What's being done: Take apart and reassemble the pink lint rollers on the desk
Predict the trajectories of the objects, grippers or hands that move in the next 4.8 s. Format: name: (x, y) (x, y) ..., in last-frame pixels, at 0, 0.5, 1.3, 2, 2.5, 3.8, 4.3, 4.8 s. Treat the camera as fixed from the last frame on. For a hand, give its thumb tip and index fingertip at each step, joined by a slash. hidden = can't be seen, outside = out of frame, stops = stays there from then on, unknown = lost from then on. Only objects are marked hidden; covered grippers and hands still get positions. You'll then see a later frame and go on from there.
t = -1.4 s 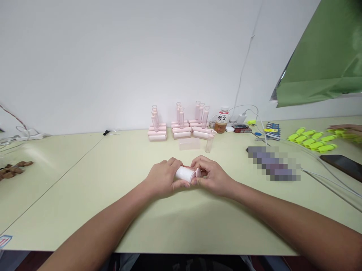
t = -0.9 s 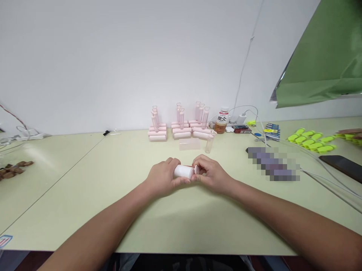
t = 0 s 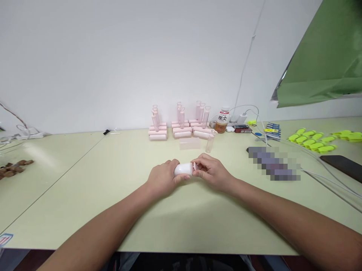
pink lint roller head with white roll: (184, 170) (184, 170) (185, 171) (180, 163) (180, 162) (172, 158) stops
clear pink roller handle: (210, 143) (210, 143) (210, 143) (210, 143) (210, 143) hidden (192, 163) (192, 162)
left hand: (191, 175)/(178, 172) (190, 174)/(177, 173) (191, 174)/(178, 176) (183, 171)/(176, 168) (184, 169)/(176, 168) (175, 154)/(176, 161) (176, 156)/(178, 163) (175, 157)/(177, 164)
right hand: (192, 171)/(191, 169) (192, 171)/(191, 168) (196, 173)/(190, 166) (207, 146)/(207, 136) (208, 146)/(213, 127) (208, 146)/(205, 139) (199, 170)/(192, 162) (199, 169)/(192, 161)

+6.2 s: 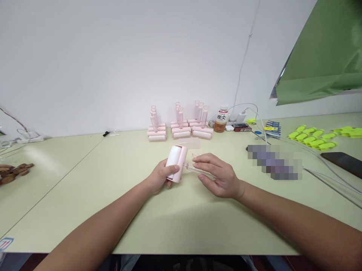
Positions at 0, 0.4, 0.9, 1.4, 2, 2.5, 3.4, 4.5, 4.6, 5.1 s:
pink lint roller head with white roll: (176, 163) (176, 163) (180, 166) (163, 152) (165, 153) (167, 154) (175, 160) (184, 146) (180, 150) (178, 151)
clear pink roller handle: (196, 169) (195, 168) (201, 172) (184, 149) (186, 151) (188, 153) (195, 160) (201, 149) (197, 153) (196, 155)
pink handle cap with loop: (194, 158) (194, 158) (194, 158) (194, 158) (205, 151) (207, 154) (216, 162) (224, 155) (219, 159) (220, 162)
translucent pink roller cover: (190, 143) (190, 143) (190, 143) (190, 143) (190, 143) (190, 143) (190, 143) (172, 141) (167, 143) (166, 149)
left hand: (181, 167)/(178, 170) (181, 167)/(179, 170) (187, 174)/(186, 171) (170, 156)/(167, 158) (170, 156)/(167, 158) (171, 158)/(170, 160) (181, 163)/(177, 164) (175, 145)/(173, 143) (165, 143)/(166, 144) (165, 152)/(168, 145)
right hand: (201, 176)/(192, 167) (200, 176)/(190, 168) (203, 179)/(198, 164) (200, 155)/(195, 152) (205, 150)/(206, 146) (207, 155)/(209, 153) (218, 140)/(213, 156) (222, 144)/(218, 152) (218, 148)/(213, 156) (218, 150)/(214, 160)

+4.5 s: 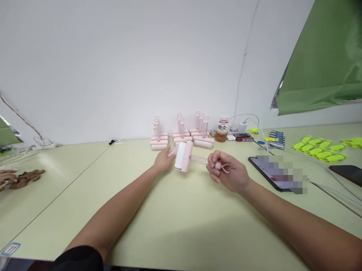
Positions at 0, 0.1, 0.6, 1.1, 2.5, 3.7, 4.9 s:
pink lint roller head with white roll: (183, 157) (180, 160) (176, 162) (177, 162) (160, 150) stops
clear pink roller handle: (200, 160) (196, 163) (193, 166) (191, 167) (155, 136) stops
pink handle cap with loop: (221, 166) (217, 170) (216, 173) (208, 174) (153, 127) stops
translucent pink roller cover: (173, 151) (167, 153) (166, 159) (175, 161) hidden hidden hidden
pink lint roller frame with handle: (183, 138) (183, 138) (183, 138) (183, 138) (183, 138) (186, 141) (184, 129)
translucent pink roller cover: hidden hidden hidden hidden hidden (187, 147) (186, 134)
left hand: (176, 154)/(174, 152) (166, 153)/(168, 154) (165, 161)/(169, 155) (180, 170)/(177, 156) (160, 147)/(156, 145) (181, 152)/(180, 144) (184, 137)/(178, 131)
right hand: (219, 156)/(216, 163) (215, 159)/(212, 167) (216, 161)/(212, 171) (209, 164)/(205, 171) (188, 188)/(187, 186) (189, 185)/(187, 184) (195, 176)/(192, 170)

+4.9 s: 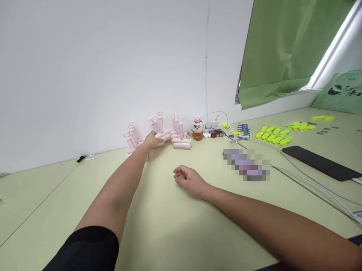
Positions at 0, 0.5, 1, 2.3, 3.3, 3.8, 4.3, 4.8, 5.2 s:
pink lint roller frame with handle: (162, 133) (165, 135) (164, 133) (172, 170) hidden hidden (171, 199) (172, 193) (177, 180)
translucent pink roller cover: (164, 139) (168, 139) (166, 138) (124, 184) stops
white adhesive roll: hidden hidden hidden (167, 169) (171, 193) (172, 196) (168, 193) (157, 180) (157, 177)
round pink end plug: hidden hidden hidden hidden hidden hidden (171, 191) (155, 174) (164, 170)
left hand: (164, 141)/(157, 135) (169, 142)/(163, 138) (165, 143)/(160, 138) (160, 170)/(156, 159) (174, 199)/(176, 186) (179, 200)/(177, 191) (178, 200)/(176, 191) (165, 184)/(162, 178) (163, 186)/(160, 172)
right hand: (177, 181)/(174, 175) (175, 183)/(173, 180) (175, 177)/(174, 170) (181, 164)/(173, 165) (184, 194)/(176, 195) (185, 198)/(179, 198) (184, 195)/(177, 193) (181, 190)/(174, 186) (180, 198)/(180, 199)

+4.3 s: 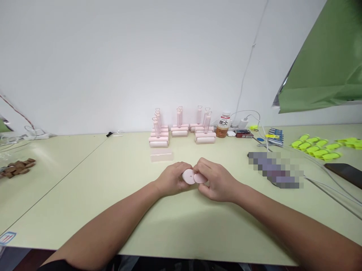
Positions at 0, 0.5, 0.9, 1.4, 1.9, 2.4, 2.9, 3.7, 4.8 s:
pink lint roller frame with handle: (200, 178) (199, 174) (203, 166) (202, 178) stops
white adhesive roll: (187, 177) (177, 163) (177, 161) (183, 173) (184, 172) (187, 167) (194, 158) (194, 160) (195, 151)
round pink end plug: (189, 176) (176, 158) (185, 157) (194, 172) (198, 171) hidden hidden hidden (208, 168)
round pink end plug: hidden hidden hidden hidden hidden hidden (177, 158) (176, 159) (204, 181)
left hand: (196, 185)/(194, 177) (186, 168)/(182, 163) (182, 170)/(180, 157) (184, 182)/(192, 168) (184, 181)/(191, 168) (186, 178)/(185, 165) (182, 166)/(177, 154) (180, 161)/(174, 157) (209, 190)/(209, 175)
right hand: (204, 182)/(197, 178) (200, 177)/(194, 172) (197, 184)/(196, 185) (197, 177)/(188, 169) (201, 175)/(191, 168) (199, 163)/(200, 160) (206, 154)/(203, 151) (203, 155)/(203, 155) (205, 155)/(211, 160)

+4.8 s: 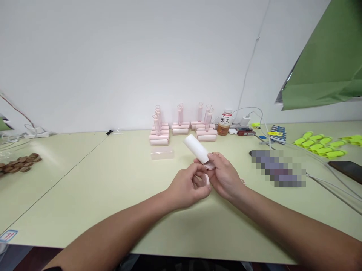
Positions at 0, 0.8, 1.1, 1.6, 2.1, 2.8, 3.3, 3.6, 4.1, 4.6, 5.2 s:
white adhesive roll: (197, 149) (197, 149) (196, 149) (197, 150) (199, 148) (184, 151) (142, 148) stops
round pink end plug: (210, 166) (210, 168) (209, 170) (214, 181) (219, 197) (227, 221) (178, 179) (157, 161) (166, 165) stops
round pink end plug: (205, 179) (204, 181) (204, 180) (206, 187) hidden hidden hidden (151, 166) hidden hidden hidden
left hand: (210, 188)/(211, 173) (206, 188)/(211, 177) (206, 188)/(209, 181) (210, 197)/(217, 178) (228, 228)/(226, 219) (233, 234)/(226, 213) (205, 206)/(191, 203) (160, 154)/(158, 164) (171, 170)/(162, 168) (167, 186)/(167, 176) (171, 179)/(170, 172)
right hand: (206, 152)/(213, 158) (208, 150)/(210, 154) (207, 151)/(209, 155) (210, 152)/(212, 155) (214, 150)/(214, 151) (189, 145)/(191, 140) (140, 148)/(136, 142) (154, 145)/(150, 148) (167, 166)/(176, 169) (171, 160)/(167, 153) (196, 156)/(192, 151)

